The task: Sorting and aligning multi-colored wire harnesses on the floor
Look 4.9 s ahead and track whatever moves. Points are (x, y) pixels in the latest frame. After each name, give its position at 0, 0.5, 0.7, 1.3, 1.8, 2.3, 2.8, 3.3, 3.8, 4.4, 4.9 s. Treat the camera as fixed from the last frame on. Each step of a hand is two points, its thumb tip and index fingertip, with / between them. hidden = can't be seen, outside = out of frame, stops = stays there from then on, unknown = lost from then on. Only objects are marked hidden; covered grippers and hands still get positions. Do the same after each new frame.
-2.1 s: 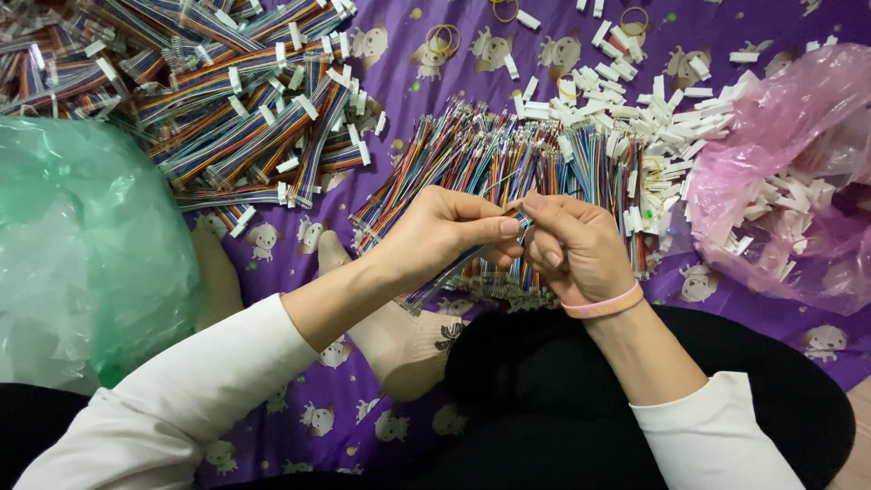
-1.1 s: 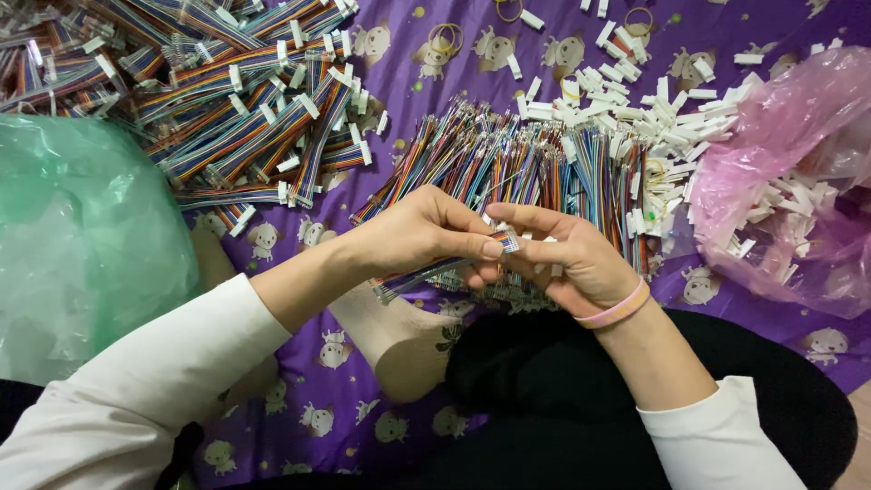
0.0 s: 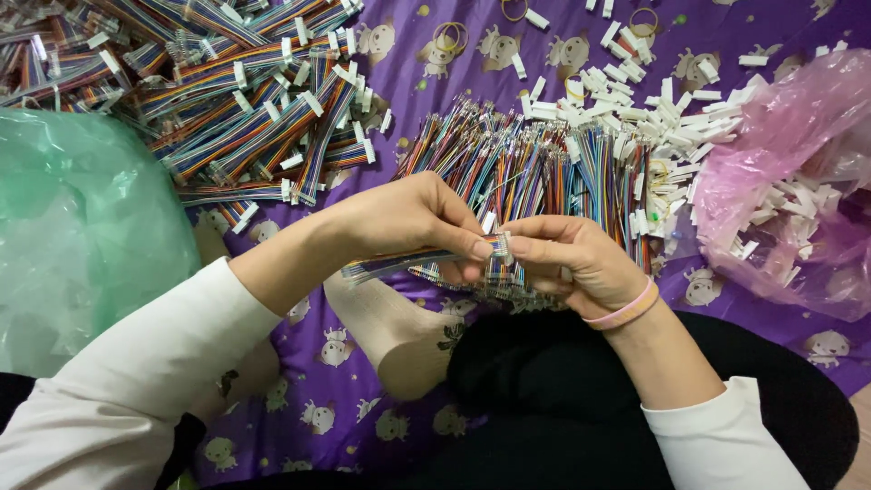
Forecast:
white plastic connector: (508, 246) (506, 250) (503, 251) (496, 252) (495, 253) (491, 251) (496, 251) (488, 254) (501, 241) stops
left hand: (488, 258)/(493, 260) (481, 267)/(487, 271) (484, 270)/(484, 273) (481, 269)/(476, 272) (479, 269)/(478, 272) (477, 264)/(473, 271) (474, 258)/(478, 273) (476, 262)/(478, 271) (479, 237)/(466, 251) (487, 237)/(474, 252) (487, 233)/(480, 244)
right hand: (513, 247)/(499, 233) (509, 253)/(497, 236) (509, 253)/(496, 237) (500, 255)/(491, 239) (498, 256)/(495, 241) (489, 251)/(493, 235) (494, 254)/(496, 240) (482, 259)/(488, 238) (500, 242)/(499, 232) stops

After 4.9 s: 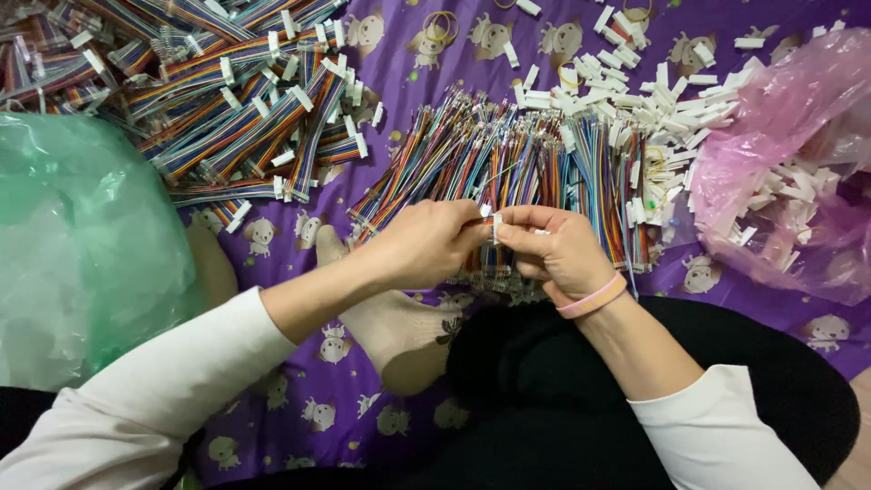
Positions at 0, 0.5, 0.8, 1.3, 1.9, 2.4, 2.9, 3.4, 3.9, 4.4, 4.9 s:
multicolored ribbon wire harness: (422, 242) (419, 235) (425, 235) (420, 236) (420, 235) (421, 229) (419, 231) (421, 240) (332, 177) (227, 103) (227, 103)
multicolored ribbon wire harness: hidden hidden hidden hidden hidden hidden hidden hidden hidden (522, 181) (539, 141)
white plastic connector: (497, 227) (496, 228) (500, 226) (496, 224) (496, 224) (497, 221) (495, 224) (496, 225) (401, 160) (292, 86) (292, 86)
left hand: (482, 226)/(475, 237) (474, 230)/(467, 238) (476, 232)/(474, 244) (475, 242)/(471, 249) (479, 241)/(477, 247) (477, 231)/(473, 242) (471, 226)/(468, 236) (483, 227)/(478, 230) (339, 92)/(333, 55) (511, 211)/(539, 194) (529, 233)/(523, 246)
right hand: (495, 231)/(496, 220) (496, 231)/(497, 223) (497, 226)/(496, 217) (494, 225)/(494, 216) (492, 224)/(489, 214) (494, 219)/(493, 211) (494, 221)/(491, 215) (492, 222)/(491, 213) (481, 266)/(514, 295) (534, 259)/(543, 298) (510, 229)/(493, 239)

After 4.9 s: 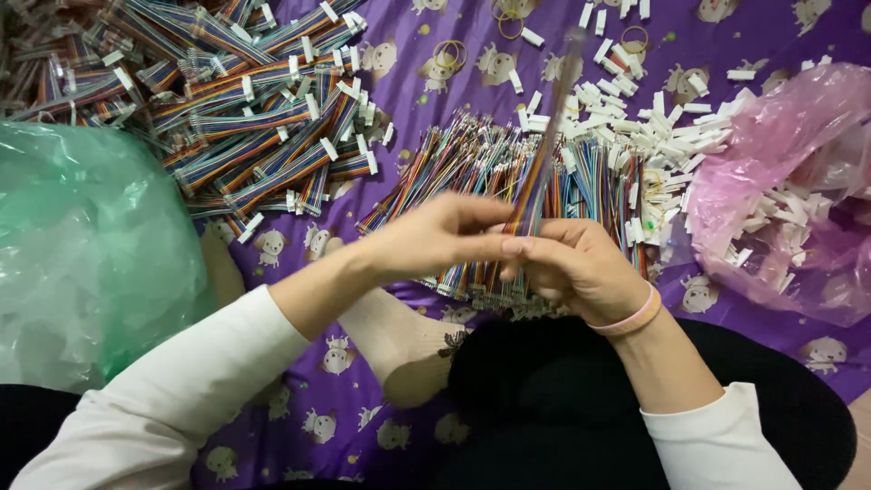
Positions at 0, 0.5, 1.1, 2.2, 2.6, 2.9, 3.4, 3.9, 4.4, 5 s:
multicolored ribbon wire harness: (542, 161) (493, 169) (468, 203) (467, 275) (471, 263) (466, 267) (466, 267) (439, 257) (441, 264) (417, 272)
white plastic connector: hidden hidden hidden hidden hidden hidden hidden (524, 226) (516, 239) (500, 260)
left hand: (531, 247)/(526, 260) (512, 188)/(522, 201) (474, 121)/(486, 125) (520, 237)/(521, 243) (525, 229)/(529, 239) (521, 231)/(527, 236) (519, 234)/(527, 238) (502, 239)/(505, 242) (504, 258)/(510, 262) (488, 279)/(488, 283)
right hand: (513, 243)/(497, 253) (492, 260)/(505, 294) (481, 281)/(489, 308) (525, 208)/(515, 212) (539, 200)/(527, 207) (538, 204)/(527, 211) (539, 212)/(529, 211) (519, 239)/(508, 207) (513, 243)/(499, 233) (505, 268)/(493, 248)

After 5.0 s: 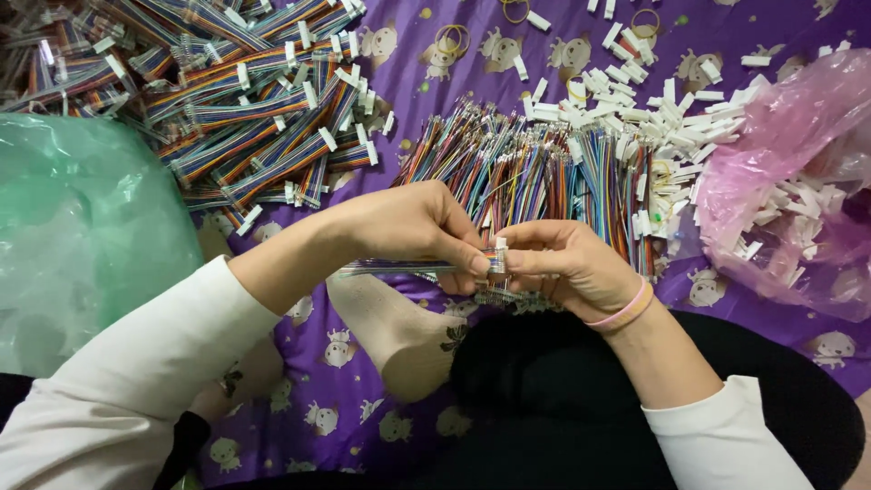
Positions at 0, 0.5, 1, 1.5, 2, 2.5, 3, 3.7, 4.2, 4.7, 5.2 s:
multicolored ribbon wire harness: (416, 265) (411, 262) (410, 261) (411, 266) (416, 261) (424, 239) (428, 215) (431, 208) (399, 179) (246, 137) (246, 137)
multicolored ribbon wire harness: hidden hidden hidden hidden hidden hidden hidden hidden hidden (518, 222) (552, 183)
white plastic connector: (501, 253) (499, 255) (495, 254) (491, 247) (493, 248) (502, 233) (509, 227) (513, 226) (482, 192) (297, 104) (297, 104)
left hand: (488, 274)/(488, 278) (480, 270)/(480, 273) (477, 268)/(476, 271) (482, 258)/(477, 270) (480, 255)/(480, 273) (475, 236)/(459, 253) (490, 240)/(472, 228) (492, 230)/(482, 232) (453, 191)/(451, 206) (490, 228)/(460, 248) (495, 170)/(507, 180)
right hand: (506, 261)/(494, 241) (509, 263)/(496, 244) (498, 258)/(491, 239) (487, 251)/(490, 237) (485, 251)/(491, 234) (497, 234)/(500, 223) (508, 228)/(506, 216) (513, 227)/(509, 216) (515, 218)/(511, 215) (515, 251)/(524, 269) (567, 279)/(538, 286)

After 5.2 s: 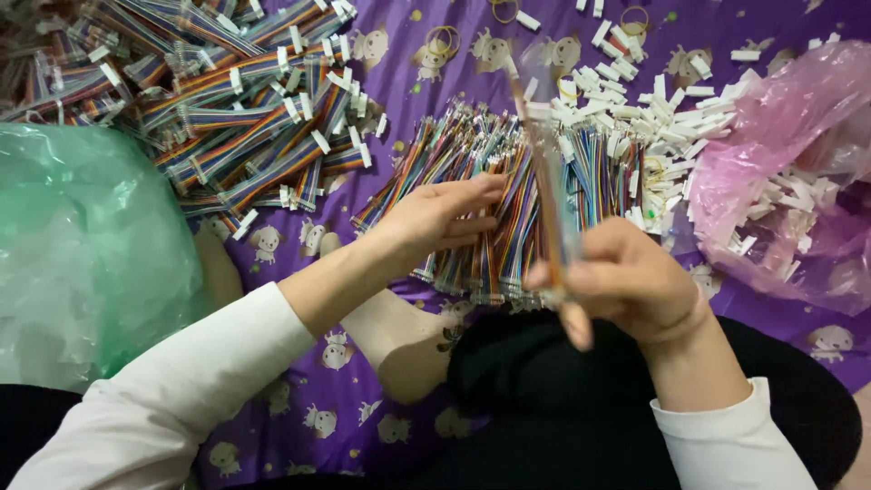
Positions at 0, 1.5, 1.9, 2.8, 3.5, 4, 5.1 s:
multicolored ribbon wire harness: (544, 184) (466, 205) (467, 275) (472, 284) stops
left hand: (489, 172)/(503, 182) (473, 125)/(488, 137) (515, 233)/(511, 250) (517, 243)/(516, 254) (520, 245)/(516, 262) (522, 249)/(517, 262) (512, 239)/(510, 248)
right hand: (560, 278)/(533, 286) (480, 278)/(494, 306) (524, 203)/(513, 210) (515, 211)/(510, 208) (512, 209)/(512, 210) (521, 206)/(507, 214) (523, 206)/(512, 216)

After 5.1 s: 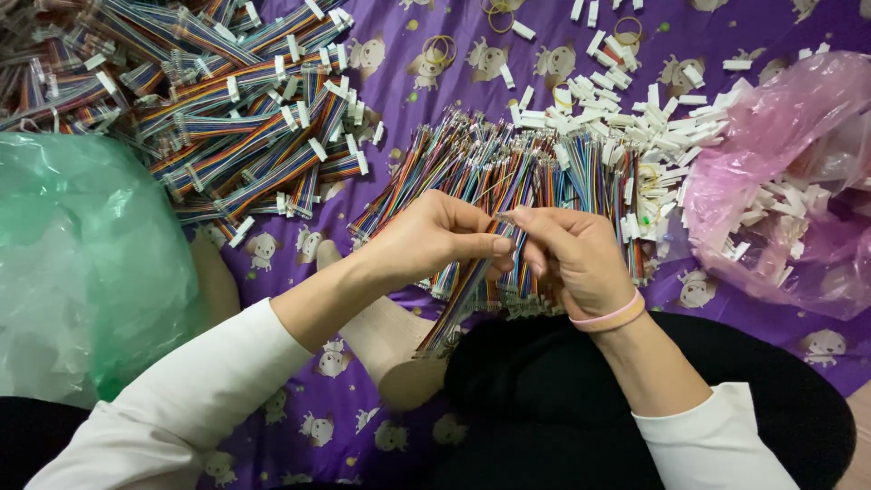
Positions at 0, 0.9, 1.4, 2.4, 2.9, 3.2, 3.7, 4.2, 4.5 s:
multicolored ribbon wire harness: (467, 289) (467, 294) (462, 270) (417, 274) stops
left hand: (508, 245)/(505, 254) (508, 254)/(509, 263) (507, 235)/(513, 240) (486, 274)/(487, 276) (482, 274)/(486, 275) (480, 274)/(478, 277) stops
right hand: (518, 211)/(507, 221) (513, 216)/(504, 234) (533, 194)/(512, 204) (511, 253)/(500, 242) (513, 258)/(500, 244) (514, 259)/(500, 247) (508, 262)/(495, 249) stops

